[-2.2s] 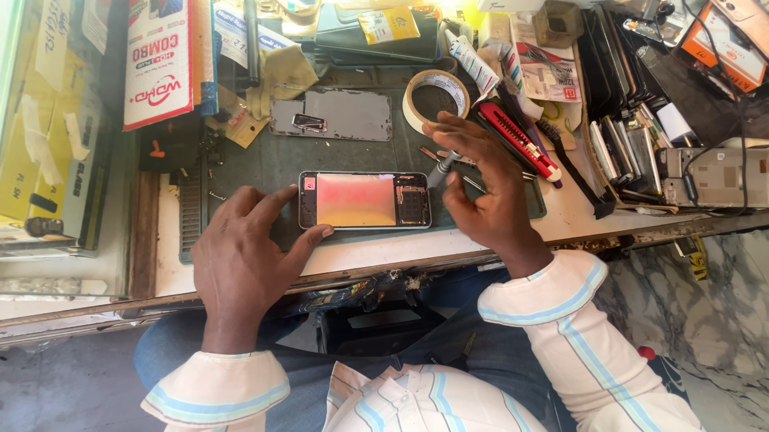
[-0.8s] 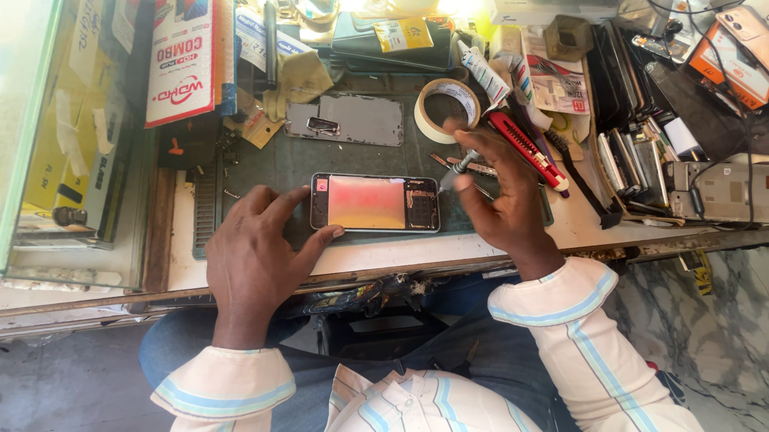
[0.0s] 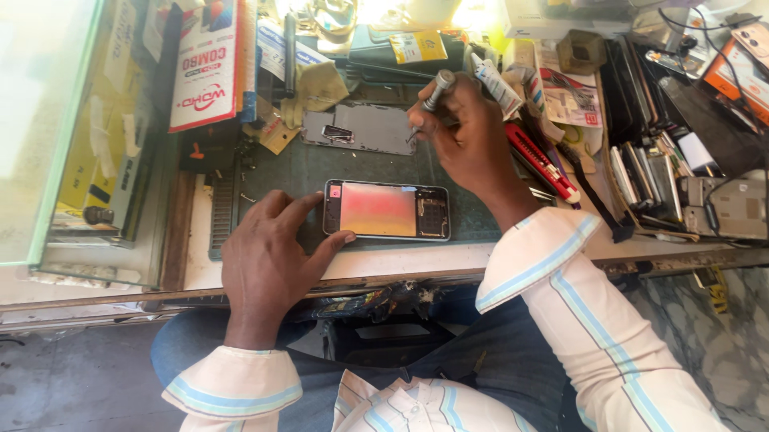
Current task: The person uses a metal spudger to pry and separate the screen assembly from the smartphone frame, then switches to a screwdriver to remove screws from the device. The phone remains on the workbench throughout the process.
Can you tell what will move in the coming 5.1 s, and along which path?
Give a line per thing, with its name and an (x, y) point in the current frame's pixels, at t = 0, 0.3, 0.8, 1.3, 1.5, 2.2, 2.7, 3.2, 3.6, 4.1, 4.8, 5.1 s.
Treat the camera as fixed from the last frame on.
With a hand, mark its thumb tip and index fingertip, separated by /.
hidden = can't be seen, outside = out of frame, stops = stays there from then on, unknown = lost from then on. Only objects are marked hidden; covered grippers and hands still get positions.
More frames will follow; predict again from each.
silver precision screwdriver: (431, 103) (429, 103) (440, 96) (432, 106) (426, 107) (432, 105) (478, 157) (468, 161) (467, 164) (469, 159) (468, 166) (464, 161)
gray phone back cover: (359, 127) (359, 127) (364, 133) (357, 139) (342, 149) (365, 151) stops
left hand: (350, 237)/(317, 196) (347, 224)/(311, 181) (393, 181)/(367, 123) (392, 185)/(359, 126) (360, 189)/(331, 133) (368, 190)/(356, 137) (366, 249)/(341, 174) (364, 252)/(343, 180) stops
right hand: (414, 114)/(425, 93) (411, 107)/(422, 94) (425, 102)/(435, 90) (418, 111)/(426, 99) (412, 114)/(420, 103) (423, 109)/(427, 96) (457, 166)/(488, 117) (444, 176)/(468, 131) (450, 176)/(462, 135) (447, 173)/(468, 129) (446, 177)/(462, 137) (453, 170)/(463, 127)

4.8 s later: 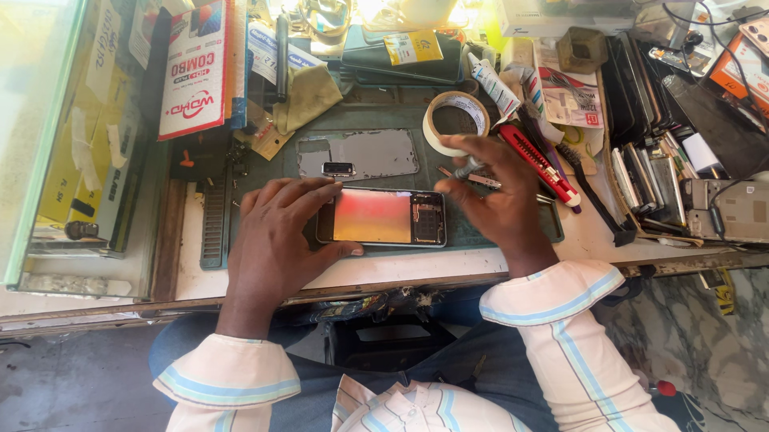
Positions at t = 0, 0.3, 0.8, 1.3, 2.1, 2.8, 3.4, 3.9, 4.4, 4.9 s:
right hand: (442, 181)/(457, 141) (449, 175)/(458, 131) (462, 168)/(460, 132) (449, 174)/(462, 123) (444, 177)/(459, 136) (449, 176)/(449, 141) (464, 172)/(457, 138) (458, 175)/(456, 140) (456, 177)/(465, 123) (459, 170)/(492, 109)

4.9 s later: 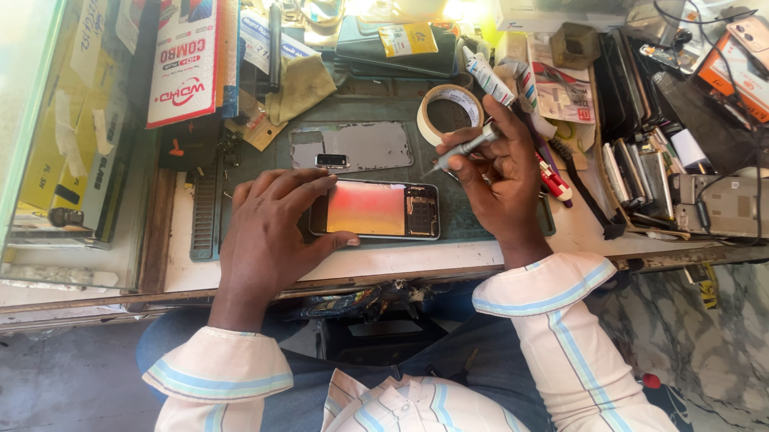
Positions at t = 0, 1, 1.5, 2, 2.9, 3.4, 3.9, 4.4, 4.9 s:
silver precision screwdriver: (460, 151) (450, 154) (442, 158) (427, 162) (428, 157) (423, 161) (430, 161) stops
left hand: (356, 246)/(331, 180) (380, 165)/(377, 163) (377, 161)/(375, 158) (378, 163)/(375, 161) (367, 159)/(373, 155) (374, 162)/(374, 155) (376, 165)/(376, 156) stops
right hand: (453, 162)/(487, 101) (435, 166)/(461, 116) (425, 172)/(441, 122) (404, 177)/(416, 129) (416, 170)/(417, 120) (413, 178)/(412, 130) (443, 161)/(423, 118) (433, 164)/(423, 118) (432, 164)/(425, 122)

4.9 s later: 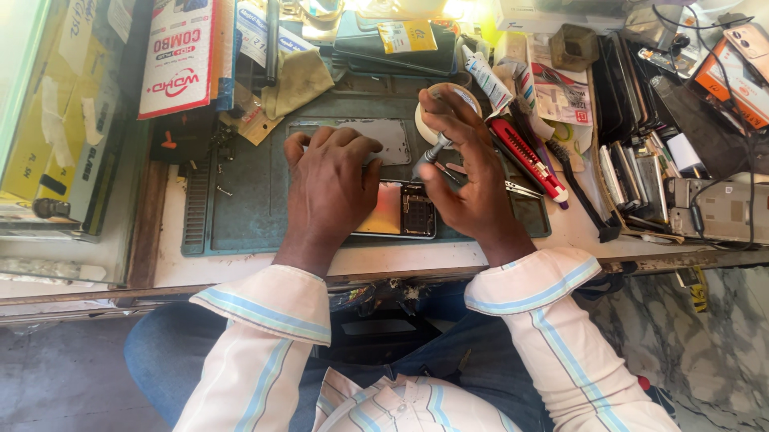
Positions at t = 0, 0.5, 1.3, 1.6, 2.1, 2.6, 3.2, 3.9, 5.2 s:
silver precision screwdriver: (429, 156) (429, 154) (432, 157) (435, 155) (435, 153) (440, 154) (441, 152) (452, 146) (430, 180)
left hand: (376, 162)/(377, 151) (386, 168)/(386, 160) (397, 182)/(396, 171) (397, 183)/(397, 170) (391, 173)/(396, 166) (393, 188)/(397, 175) (393, 189)/(396, 180) (361, 149)/(367, 141) (371, 156)/(370, 149)
right hand: (429, 163)/(423, 119) (438, 163)/(424, 114) (441, 162)/(430, 117) (439, 164)/(431, 121) (427, 168)/(442, 107) (431, 166)/(448, 111) (431, 165)/(453, 111) (438, 154)/(468, 101) (407, 204)/(424, 151)

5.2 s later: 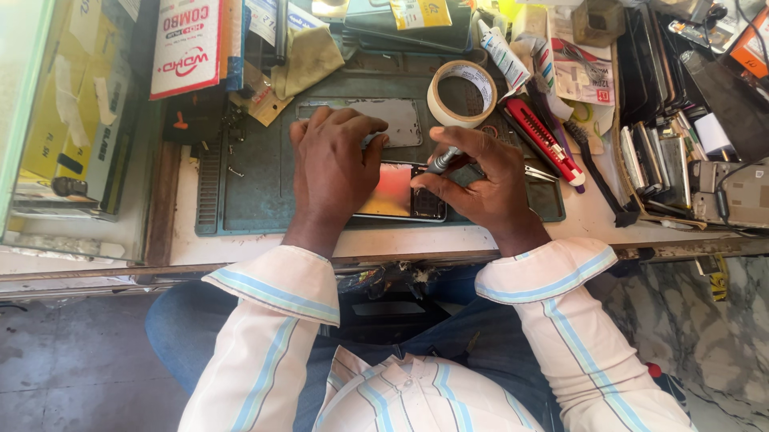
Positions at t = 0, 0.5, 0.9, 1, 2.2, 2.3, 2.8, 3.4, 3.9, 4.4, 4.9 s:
silver precision screwdriver: (441, 162) (436, 163) (434, 165) (435, 165) (441, 163) (440, 163) (441, 164) (444, 157) (454, 154) (441, 177) (442, 179)
right hand: (418, 186)/(436, 132) (424, 178)/(428, 132) (433, 170)/(426, 131) (432, 168)/(427, 133) (445, 162)/(441, 121) (443, 164)/(441, 121) (432, 175)/(439, 126) (430, 168)/(438, 122) (450, 150)/(469, 107) (434, 180)/(447, 129) (419, 197)/(436, 149)

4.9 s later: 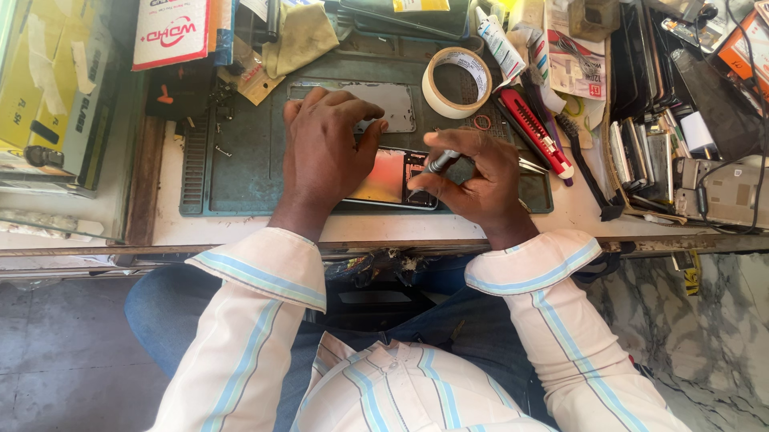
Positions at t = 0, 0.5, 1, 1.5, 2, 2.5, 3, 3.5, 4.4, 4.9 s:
silver precision screwdriver: (435, 167) (425, 168) (424, 166) (425, 169) (426, 169) (427, 164) (426, 163) (428, 164) (464, 124) (472, 119)
left hand: (380, 123)/(377, 116) (377, 124)/(377, 116) (380, 122)/(378, 116) (381, 122)/(378, 116) (379, 122)/(378, 116) (381, 122)/(377, 117) (388, 124)/(383, 118) (387, 125)/(382, 119) (396, 141)/(400, 137) (371, 111)/(376, 100)
right hand: (411, 184)/(430, 136) (414, 180)/(415, 136) (432, 160)/(416, 129) (433, 167)/(416, 128) (433, 168)/(414, 135) (412, 181)/(419, 122) (419, 176)/(427, 116) (419, 175)/(428, 118) (451, 131)/(490, 99) (456, 124)/(496, 92)

